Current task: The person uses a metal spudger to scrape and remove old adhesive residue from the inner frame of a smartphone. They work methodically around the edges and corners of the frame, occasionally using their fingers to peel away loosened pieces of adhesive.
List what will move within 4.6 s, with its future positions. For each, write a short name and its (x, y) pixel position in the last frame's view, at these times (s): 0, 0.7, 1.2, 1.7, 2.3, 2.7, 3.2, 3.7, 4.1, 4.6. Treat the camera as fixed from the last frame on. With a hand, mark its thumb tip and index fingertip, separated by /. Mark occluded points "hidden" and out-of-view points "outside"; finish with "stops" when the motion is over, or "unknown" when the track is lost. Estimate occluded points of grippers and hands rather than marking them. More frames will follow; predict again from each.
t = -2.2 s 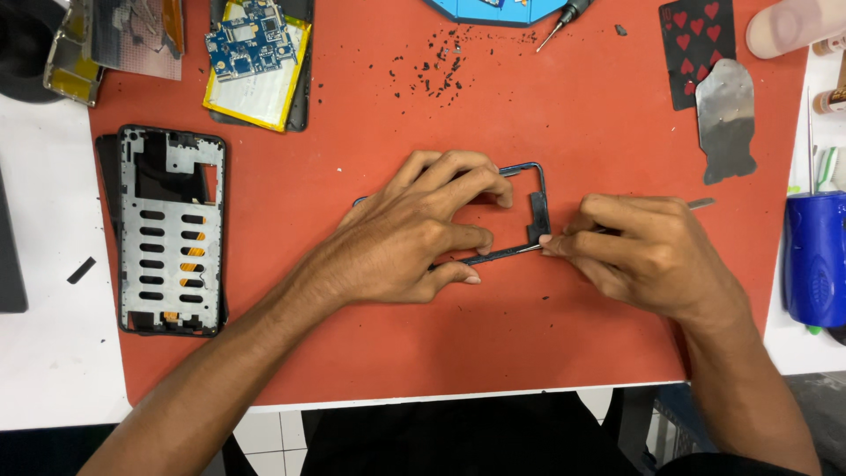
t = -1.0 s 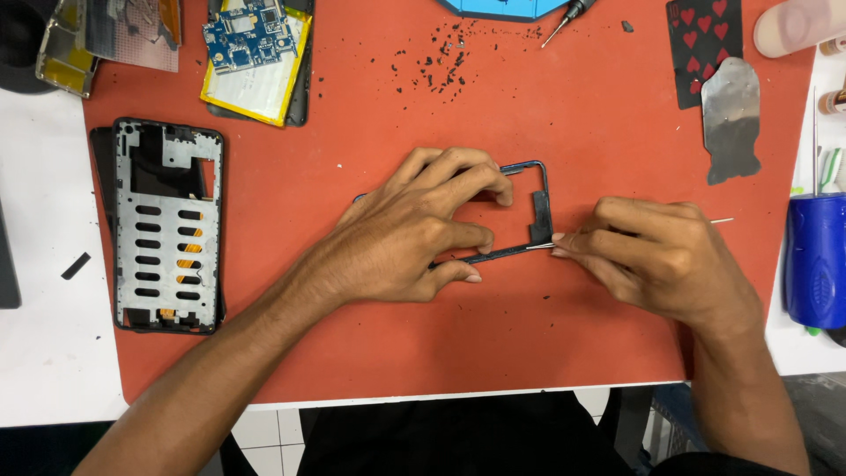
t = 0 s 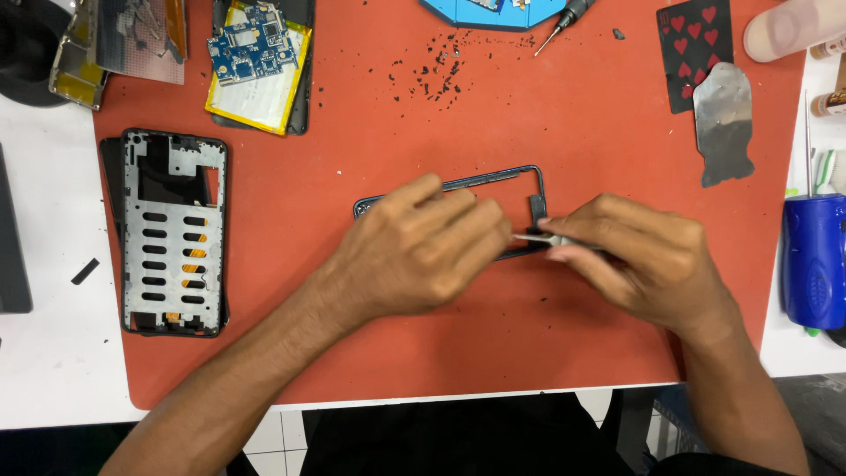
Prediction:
thin metal spudger: (608, 247) (604, 240) (584, 249) (570, 253) (592, 244) (580, 250) (546, 258) (602, 233) (588, 236) (585, 241)
left hand: (512, 226)/(486, 237) (460, 295)/(462, 260) (458, 281)/(463, 265) (460, 283)/(465, 268) (460, 282)/(461, 266) (462, 286)/(466, 267) (458, 297)/(475, 263) (453, 302)/(468, 264) stops
right hand: (549, 248)/(544, 225) (562, 256)/(560, 250) (548, 258)/(541, 257) (538, 251)/(526, 258) (558, 243)/(546, 253) (542, 250)/(535, 257) (506, 256)/(508, 266) (552, 239)/(558, 243) (548, 241)/(537, 246) (545, 247)/(537, 250)

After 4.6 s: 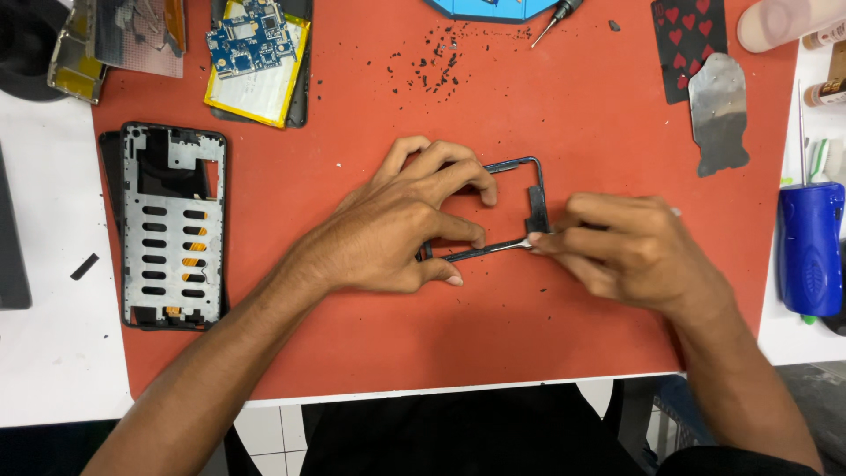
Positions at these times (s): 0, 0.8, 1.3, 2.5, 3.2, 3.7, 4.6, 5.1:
thin metal spudger: (587, 231) (587, 235) (591, 235) (580, 240) (572, 242) (573, 233) (579, 232) (583, 231)
left hand: (463, 292)/(467, 256) (460, 291)/(466, 256) (462, 292)/(465, 259) (464, 287)/(453, 260) stops
right hand: (547, 239)/(539, 242) (534, 239)/(539, 235) (542, 238)/(537, 234) (531, 241)/(543, 248) (524, 243)/(537, 250) (526, 244)/(526, 238) (543, 232)/(546, 237) (548, 230)/(552, 242)

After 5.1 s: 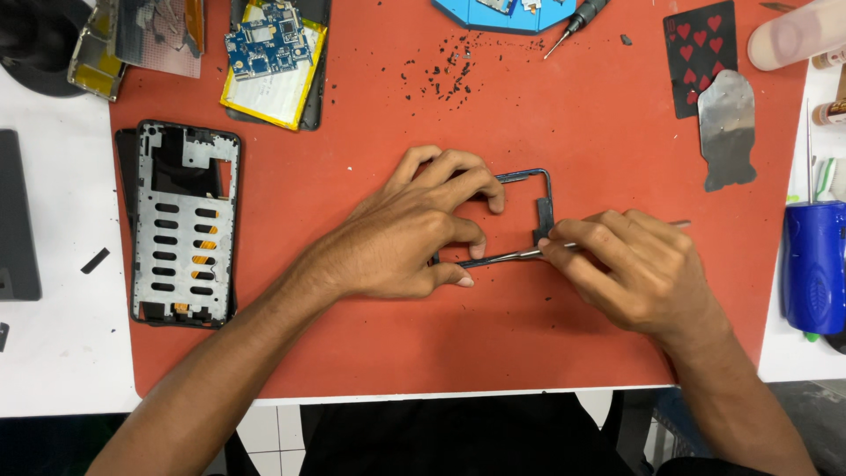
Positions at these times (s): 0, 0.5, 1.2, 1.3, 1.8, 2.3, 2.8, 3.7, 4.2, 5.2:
left hand: (473, 291)/(460, 268) (472, 292)/(460, 267) (471, 289)/(456, 268) (472, 290)/(457, 270) (474, 289)/(460, 268) (474, 290)/(460, 267) (473, 290)/(460, 267) (463, 267)/(475, 266) (464, 271)/(471, 265) (517, 228)/(490, 242)
right hand: (555, 240)/(558, 252) (545, 240)/(560, 243) (556, 234)/(579, 265) (554, 239)/(564, 252) (555, 235)/(577, 256) (559, 232)/(582, 261) (557, 235)/(581, 258) (559, 241)/(546, 240) (558, 240)/(543, 244) (551, 236)/(534, 217)

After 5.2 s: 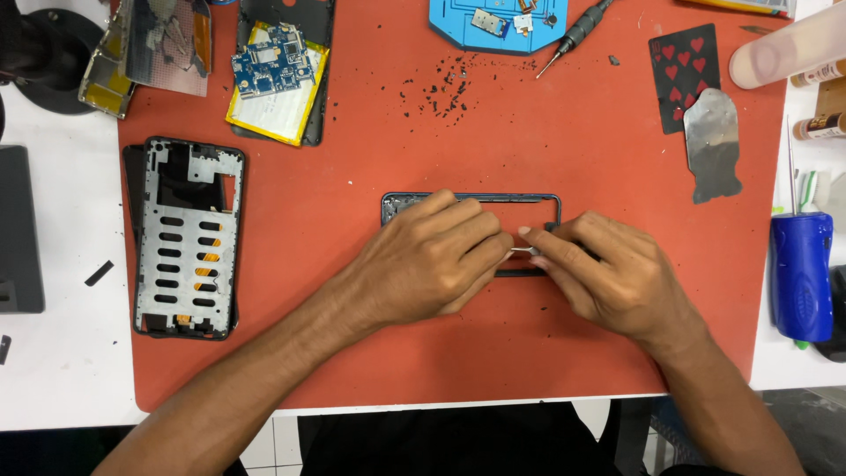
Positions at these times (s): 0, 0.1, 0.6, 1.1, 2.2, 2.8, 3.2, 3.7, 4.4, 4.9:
thin metal spudger: (582, 250) (569, 244) (595, 270) (588, 270) (622, 249) (616, 258) (603, 260) (600, 262) (602, 264) (577, 269)
left hand: (510, 240)/(483, 254) (505, 242)/(490, 255) (518, 285)/(492, 280) (455, 209)/(446, 209) (450, 300)/(478, 254) (461, 276)/(479, 254) (463, 279)/(480, 257) (462, 278)/(479, 255) (463, 278)/(480, 255) (440, 276)/(451, 264)
right hand: (543, 248)/(526, 229) (545, 244)/(524, 234) (530, 263)/(535, 268) (540, 254)/(553, 272) (563, 238)/(550, 206) (569, 261)/(573, 259) (560, 260)/(561, 262) (552, 264)/(544, 251) (556, 259)/(554, 250) (538, 260)/(534, 262)

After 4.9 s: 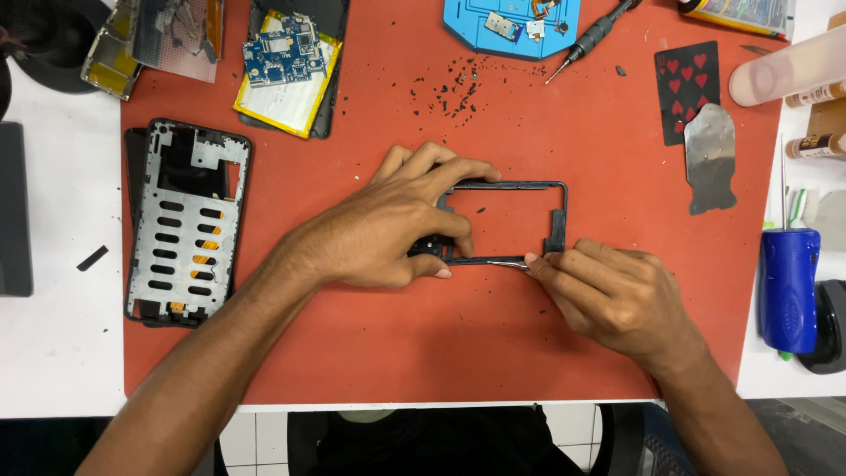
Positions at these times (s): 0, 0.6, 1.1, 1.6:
thin metal spudger: (579, 272) (555, 280) (571, 275) (575, 265)
right hand: (540, 262)/(537, 264) (519, 264)/(526, 280) (529, 260)/(534, 265) (534, 254)/(528, 249)

